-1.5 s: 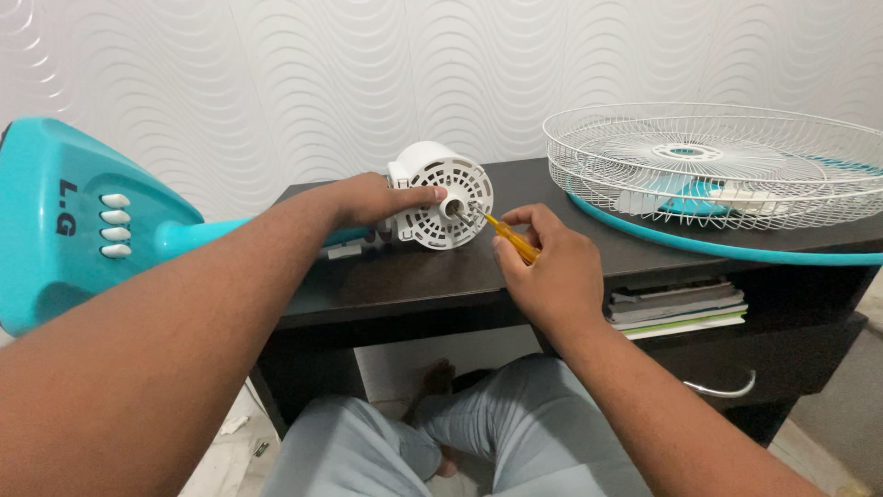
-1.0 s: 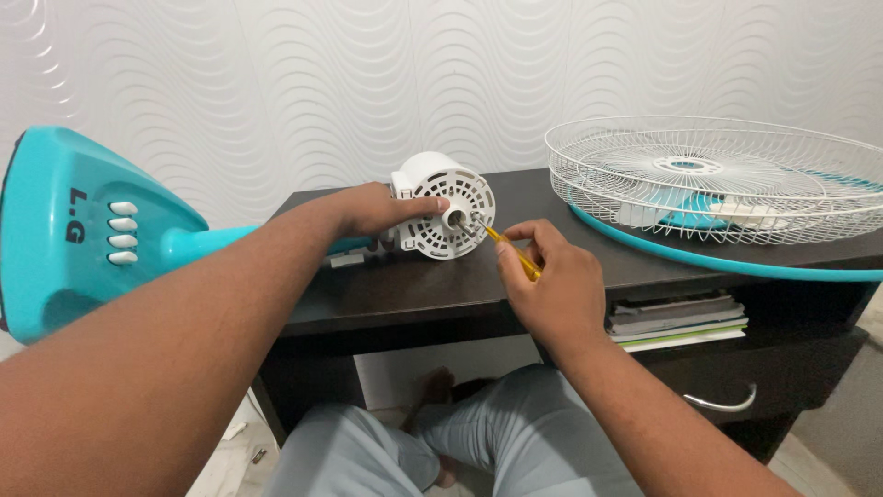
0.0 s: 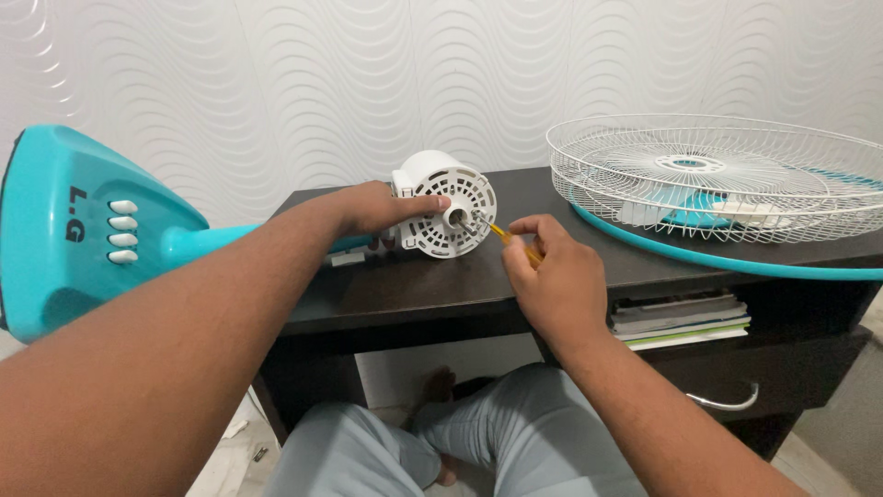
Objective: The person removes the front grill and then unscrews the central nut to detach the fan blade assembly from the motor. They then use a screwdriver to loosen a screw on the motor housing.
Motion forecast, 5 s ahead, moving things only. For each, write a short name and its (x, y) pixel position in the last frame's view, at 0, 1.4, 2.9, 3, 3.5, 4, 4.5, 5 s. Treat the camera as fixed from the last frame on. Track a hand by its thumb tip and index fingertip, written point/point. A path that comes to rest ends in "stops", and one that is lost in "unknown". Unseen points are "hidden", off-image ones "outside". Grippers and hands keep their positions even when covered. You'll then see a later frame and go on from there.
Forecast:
yellow-handled screwdriver: (508, 240) (476, 198) stops
right hand: (512, 241)/(517, 231) (472, 216)/(486, 204) stops

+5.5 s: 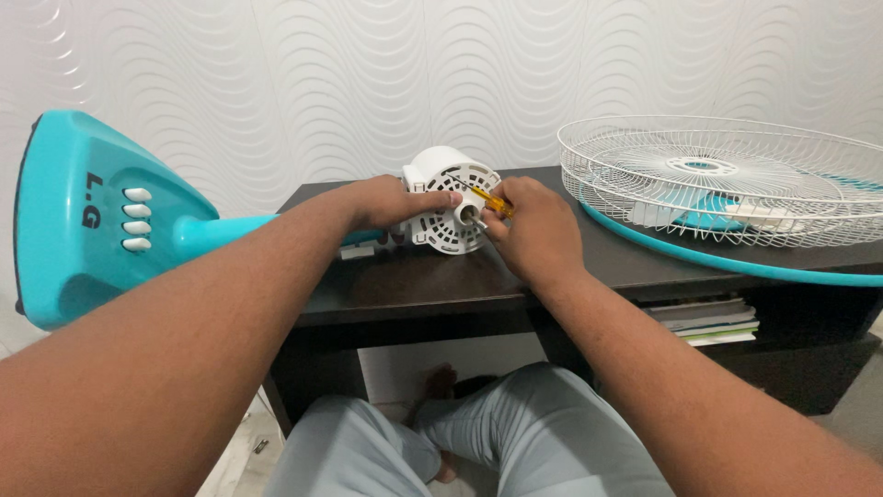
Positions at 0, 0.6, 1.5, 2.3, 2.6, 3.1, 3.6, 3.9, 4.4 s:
yellow-handled screwdriver: (487, 197) (487, 199) (487, 201) (487, 204) (535, 182) (643, 226) (657, 232) (671, 227) (575, 193)
right hand: (483, 216)/(499, 205) (483, 217)/(499, 202) (482, 216)/(500, 206) (482, 216)/(506, 206) (527, 201)/(540, 196) (625, 243)/(636, 239) (634, 255)/(643, 250) (648, 236)/(665, 243) (570, 205)/(565, 221)

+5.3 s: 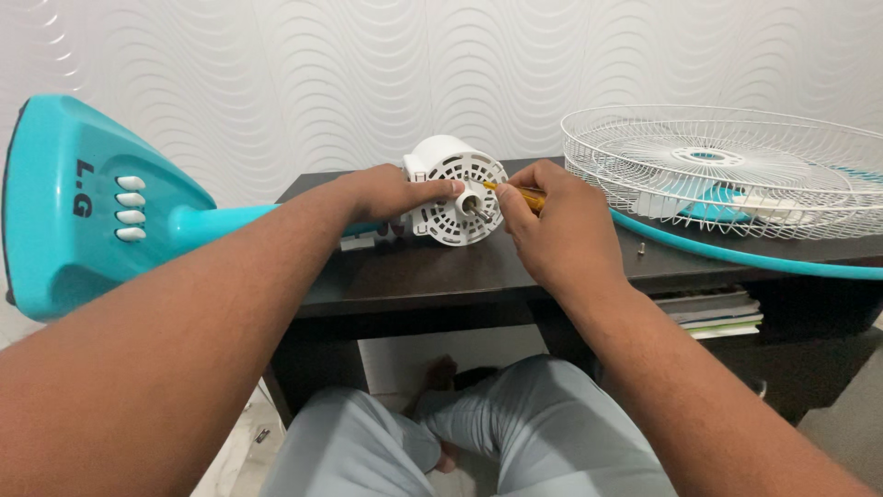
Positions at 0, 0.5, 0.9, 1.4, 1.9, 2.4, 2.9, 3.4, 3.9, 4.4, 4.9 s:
yellow-handled screwdriver: (512, 192) (513, 192) (513, 193) (512, 193) (510, 185) (508, 186) (483, 180) (503, 175) (496, 179) (514, 183) (484, 180)
right hand: (503, 187)/(512, 194) (502, 189)/(513, 193) (500, 188)/(513, 189) (500, 189)/(513, 192) (495, 170)/(505, 197) (486, 177)/(498, 195) (480, 186)/(484, 180) (492, 180)/(494, 176) (509, 163)/(508, 200) (542, 172)/(521, 187) (484, 181)/(492, 197)

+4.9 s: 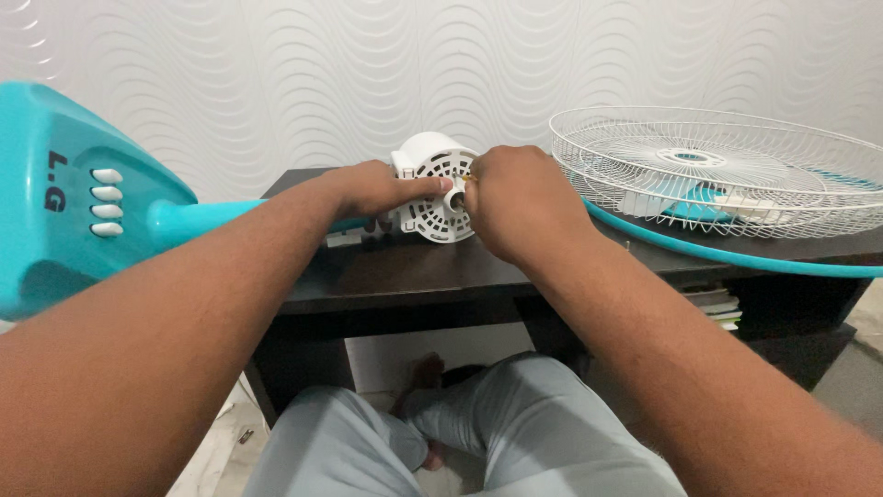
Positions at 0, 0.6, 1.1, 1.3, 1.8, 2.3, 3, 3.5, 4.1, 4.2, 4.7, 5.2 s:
yellow-handled screwdriver: (472, 177) (472, 173) (493, 175) (487, 174) (502, 174) (492, 171) (493, 175) (497, 172) (493, 173) (489, 186) (498, 173) (481, 181)
right hand: (472, 178)/(480, 194) (486, 172)/(487, 178) (478, 174)/(494, 181) (470, 179)/(478, 165) (478, 170)/(494, 179) (472, 162)/(484, 172) (476, 174)/(486, 169) (477, 166)/(489, 170) (484, 185)/(483, 178) (485, 195)/(481, 190) (496, 168)/(505, 185) (494, 175)/(490, 223)

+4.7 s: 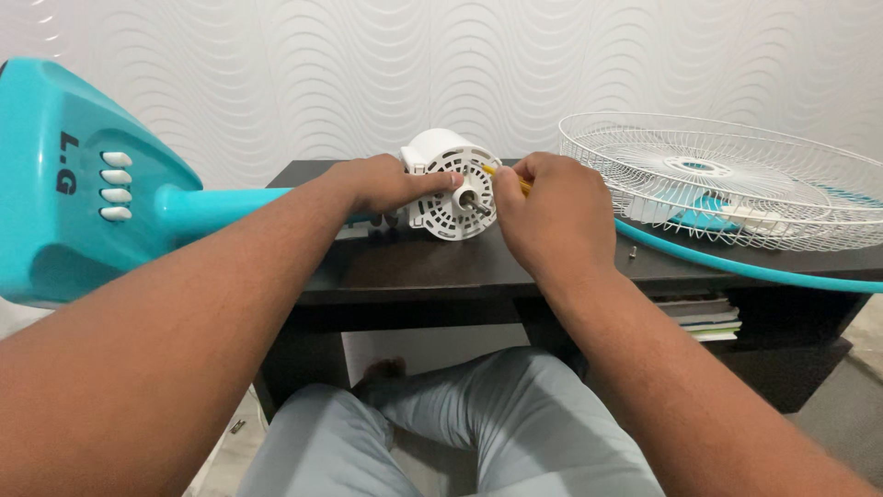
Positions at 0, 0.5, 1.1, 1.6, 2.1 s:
yellow-handled screwdriver: (508, 178) (491, 186) (501, 182) stops
right hand: (507, 174)/(514, 191) (505, 180)/(498, 228) (488, 181)/(499, 181) (487, 180)/(499, 175) (485, 183)/(493, 173)

